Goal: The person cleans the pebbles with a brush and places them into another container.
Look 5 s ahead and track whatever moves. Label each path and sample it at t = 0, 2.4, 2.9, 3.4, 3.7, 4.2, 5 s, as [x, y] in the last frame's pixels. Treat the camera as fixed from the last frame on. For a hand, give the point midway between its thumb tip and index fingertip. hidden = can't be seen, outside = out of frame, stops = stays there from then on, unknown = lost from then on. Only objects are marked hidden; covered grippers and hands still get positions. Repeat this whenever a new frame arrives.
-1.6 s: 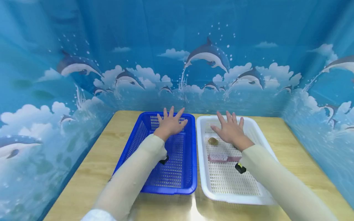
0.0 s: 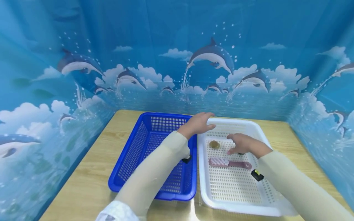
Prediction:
light brown pebble: [215, 145] hidden hidden hidden hidden hidden [223, 137]
pink brush with white bristles: [229, 163] [229, 163] [230, 164] [232, 162] [233, 159] [237, 153] [239, 137]
right hand: [227, 146] [236, 166] [236, 166] [237, 166] [237, 160] [241, 154] [239, 136]

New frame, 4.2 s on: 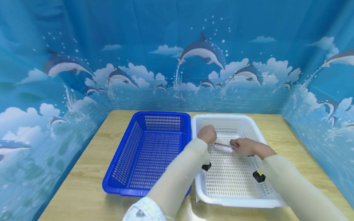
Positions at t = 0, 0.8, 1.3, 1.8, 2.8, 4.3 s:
pink brush with white bristles: [231, 148] [233, 132] [234, 128] [233, 129] stops
left hand: [213, 135] [220, 130] [221, 132] [223, 133] [219, 126] [221, 126]
right hand: [236, 149] [233, 131] [233, 127] [233, 127] [233, 130] [231, 130]

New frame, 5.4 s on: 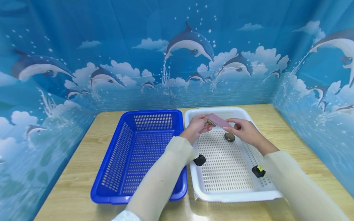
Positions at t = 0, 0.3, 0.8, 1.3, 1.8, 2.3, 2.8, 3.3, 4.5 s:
light brown pebble: [210, 123] [213, 126] [216, 127] [215, 125] [212, 124] [215, 126] [215, 126] [213, 125] [213, 121]
left hand: [209, 117] [211, 120] [215, 122] [212, 120] [211, 119] [214, 121] [213, 122] [212, 119] [211, 119]

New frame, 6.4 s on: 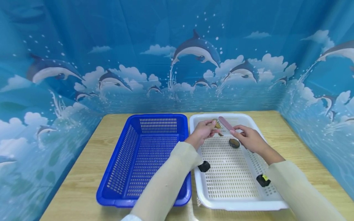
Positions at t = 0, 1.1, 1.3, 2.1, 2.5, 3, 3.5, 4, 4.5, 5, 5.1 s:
left hand: [216, 121] [221, 124] [221, 125] [220, 124] [218, 122] [219, 122] [220, 125] [218, 124] [218, 124] [222, 127] [222, 127]

